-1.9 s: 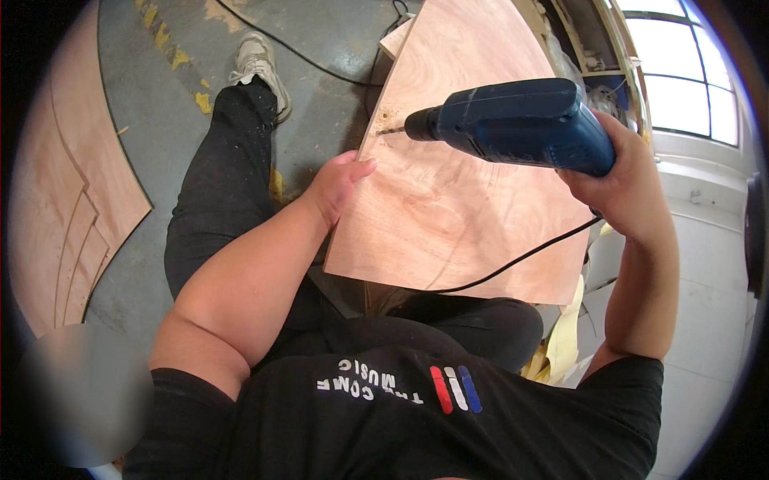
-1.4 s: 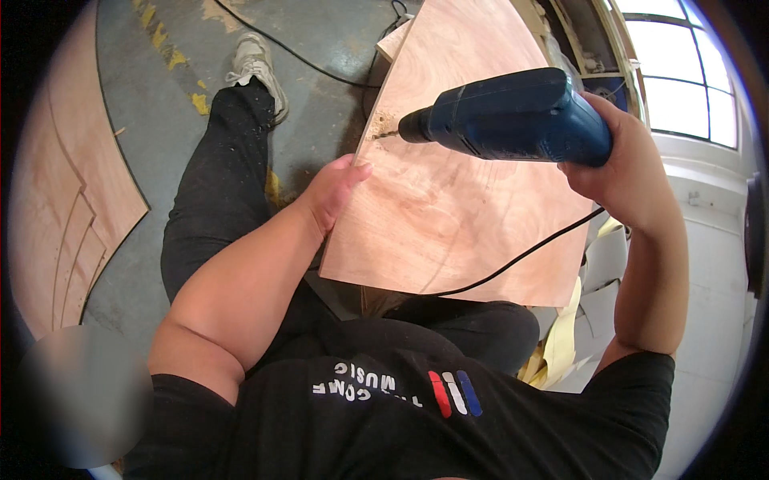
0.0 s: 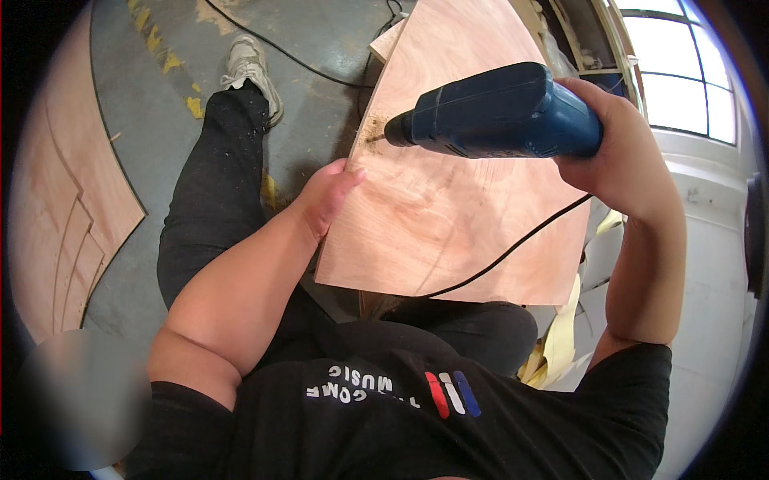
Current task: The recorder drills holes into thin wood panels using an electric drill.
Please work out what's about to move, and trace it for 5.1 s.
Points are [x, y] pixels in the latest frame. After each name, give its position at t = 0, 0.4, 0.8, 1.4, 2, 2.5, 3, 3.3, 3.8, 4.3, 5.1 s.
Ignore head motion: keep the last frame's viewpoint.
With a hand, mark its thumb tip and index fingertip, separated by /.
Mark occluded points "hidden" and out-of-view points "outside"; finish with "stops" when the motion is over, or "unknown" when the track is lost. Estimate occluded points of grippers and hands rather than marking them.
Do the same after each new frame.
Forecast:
blue corded electric drill: [493, 114] [490, 120] [486, 115] [482, 116] [481, 119] [486, 114] [485, 114] [488, 113] [482, 110] [456, 120] [570, 290]
thin plywood panel: [457, 178] [457, 179] [456, 177] [461, 176] [462, 177] [464, 176] [464, 175] [463, 176] [463, 176] [457, 177] [492, 179]
left hand: [365, 172]/[375, 165] [364, 172]/[375, 165] [361, 170]/[373, 166] [361, 173]/[376, 168] [361, 174]/[372, 170] [363, 171]/[374, 169] [361, 172]/[371, 170] [361, 171]/[371, 170] [360, 171]/[373, 172] [363, 168]/[370, 169] [360, 152]/[366, 130]
right hand: [566, 160]/[542, 94] [564, 160]/[539, 95] [558, 155]/[535, 92] [554, 161]/[534, 95] [556, 162]/[535, 98] [555, 162]/[538, 98] [554, 158]/[538, 100] [553, 158]/[540, 101] [551, 154]/[535, 93] [522, 158]/[516, 119] [561, 323]/[562, 312]

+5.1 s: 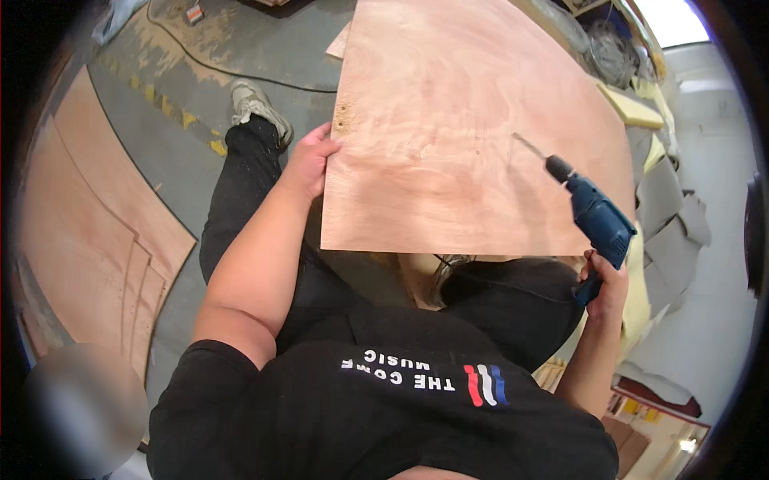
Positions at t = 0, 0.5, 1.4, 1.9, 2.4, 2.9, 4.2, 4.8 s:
blue corded electric drill: [597, 216] [611, 206] [605, 200] [605, 194] [606, 201] [604, 200] [592, 187] [598, 198]
thin plywood panel: [475, 126] [522, 147] [510, 119] [485, 122] [488, 130] [488, 130] [481, 124] [481, 124]
left hand: [343, 140]/[348, 122] [316, 125]/[328, 118] [329, 136]/[335, 127] [326, 136]/[329, 131] [321, 130]/[328, 121] [329, 132]/[329, 123] [306, 175]/[306, 166] [275, 135]/[267, 123]
right hand: [596, 255]/[597, 245] [604, 238]/[598, 228] [602, 237]/[595, 226] [604, 233]/[596, 223] [605, 237]/[598, 228] [603, 236]/[596, 227] [594, 223]/[586, 215] [600, 234]/[593, 228]

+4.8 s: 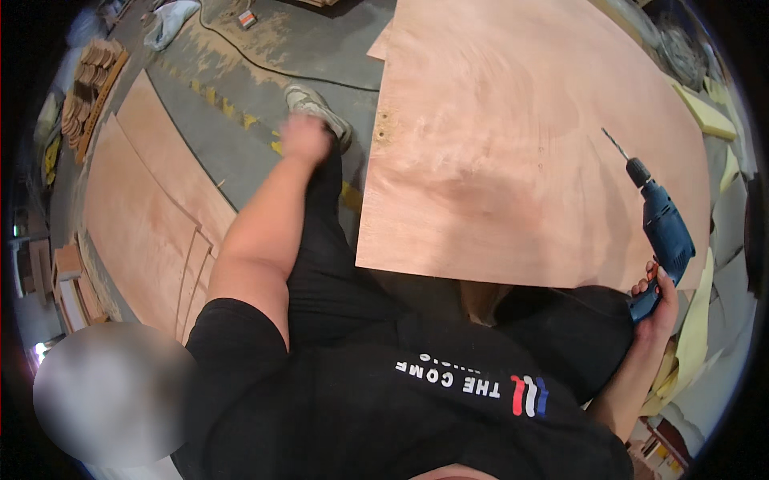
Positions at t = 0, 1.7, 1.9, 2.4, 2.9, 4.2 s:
blue corded electric drill: [664, 228] [628, 236] [619, 242] [521, 110] [428, 46] [437, 47]
thin plywood panel: [535, 142] [543, 133] [508, 131] [445, 143] stops
left hand: [331, 138]/[324, 126] [348, 150]/[353, 162] [279, 136]/[289, 146] [391, 28]/[390, 4] [366, 27]/[416, 16] [389, 27]/[422, 24]
right hand: [661, 271]/[655, 263] [624, 280]/[629, 273] [618, 289]/[625, 277] [580, 164]/[594, 116] [449, 78]/[464, 43] [463, 77]/[474, 33]

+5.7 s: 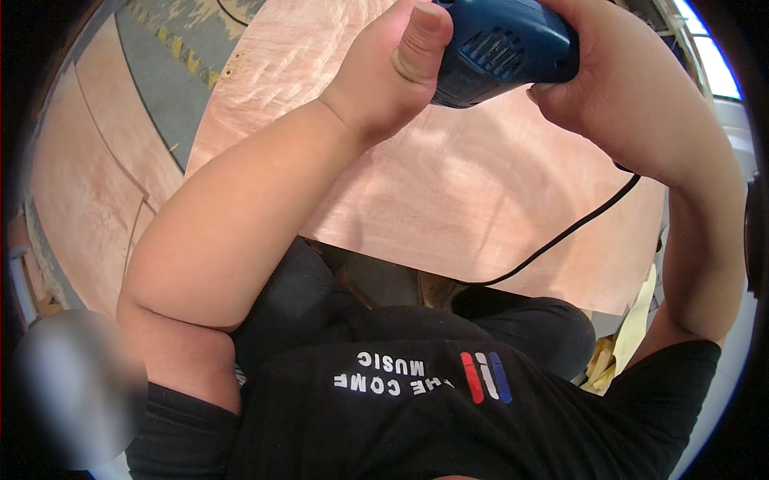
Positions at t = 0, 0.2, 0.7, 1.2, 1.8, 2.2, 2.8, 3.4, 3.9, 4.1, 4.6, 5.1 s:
blue corded electric drill: [499, 46] [502, 53] [495, 47] [497, 46] [485, 51] [481, 45] [480, 47] [472, 50] [481, 47] [465, 42] [471, 46] [467, 50]
left hand: [452, 5]/[503, 20] outside/[500, 16] outside/[486, 30] outside/[483, 20] [457, 5]/[484, 11] [415, 30]/[439, 35] [419, 36]/[446, 37] [267, 33]/[242, 39] [219, 83]/[231, 111] [217, 91]/[224, 122] [217, 88]/[226, 115] [215, 95]/[225, 116]
right hand: [572, 99]/[566, 73] [568, 99]/[569, 80] [561, 98]/[566, 75] [563, 89]/[566, 62] [567, 91]/[556, 69] [552, 89]/[545, 57] [544, 86]/[538, 51] [556, 86]/[549, 53] [541, 89]/[529, 41] [534, 78]/[516, 35] [549, 74]/[535, 47] [547, 84]/[534, 52]

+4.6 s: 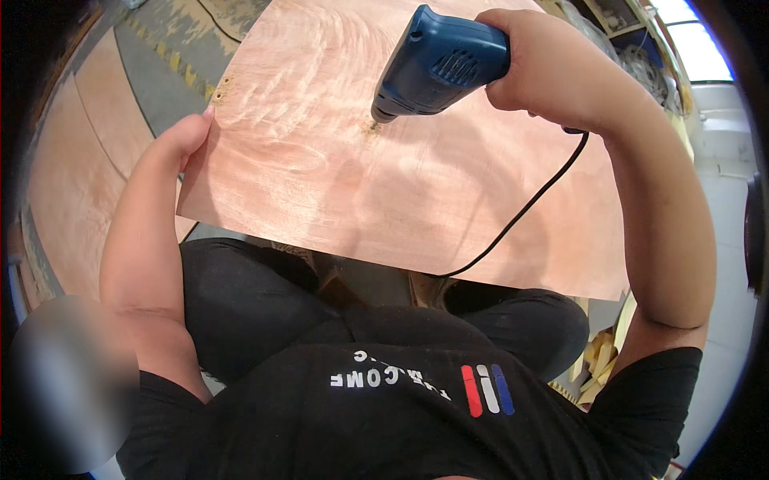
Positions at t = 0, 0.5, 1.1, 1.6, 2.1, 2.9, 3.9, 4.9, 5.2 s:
blue corded electric drill: [440, 65] [437, 69] [432, 75] [439, 51] [447, 46] [449, 47] [442, 52] [429, 55] [411, 64]
left hand: [213, 107]/[221, 133] [210, 113]/[220, 133] [216, 110]/[226, 134] [386, 86]/[400, 47] [413, 70]/[413, 45] [410, 75]/[410, 42] [403, 95]/[400, 49] [393, 88]/[389, 49] [386, 99]/[384, 64]
right hand: [507, 83]/[496, 60] [507, 92]/[496, 64] [486, 102]/[471, 71] [501, 71]/[507, 63] [502, 82]/[507, 56] [511, 84]/[520, 60] [493, 80]/[503, 54] [489, 70]/[493, 49] [465, 72]/[445, 44]

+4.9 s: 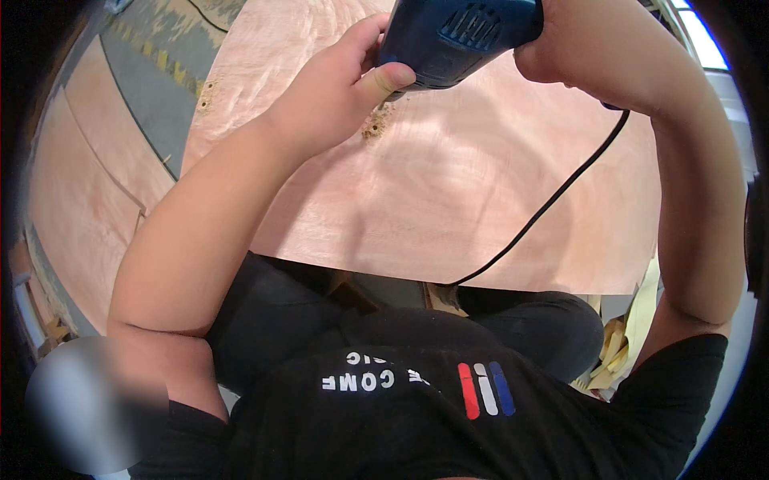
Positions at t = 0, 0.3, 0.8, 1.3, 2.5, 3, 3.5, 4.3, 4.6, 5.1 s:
blue corded electric drill: [457, 34] [431, 46] [467, 43] [648, 240] [630, 242] [622, 235] [618, 242] [594, 228] [571, 192] [564, 201]
thin plywood panel: [433, 134] [433, 134] [433, 134] [433, 134] [433, 134] [438, 118] [446, 121] [415, 100] stops
left hand: [407, 76]/[401, 29] [398, 89]/[395, 46] [412, 69]/[412, 28] [365, 108]/[364, 71] [134, 162]/[113, 174] [179, 115]/[183, 135] [211, 97]/[213, 110] [350, 98]/[349, 80] [420, 212]/[412, 171] [423, 293]/[460, 252]
right hand: [538, 58]/[538, 31] [499, 57]/[472, 22] [550, 87]/[544, 55] [639, 280]/[643, 265] [622, 274]/[617, 269] [617, 262]/[612, 260] [615, 261]/[607, 263] [589, 246]/[587, 257] [571, 218]/[570, 223] [546, 228]/[538, 233]

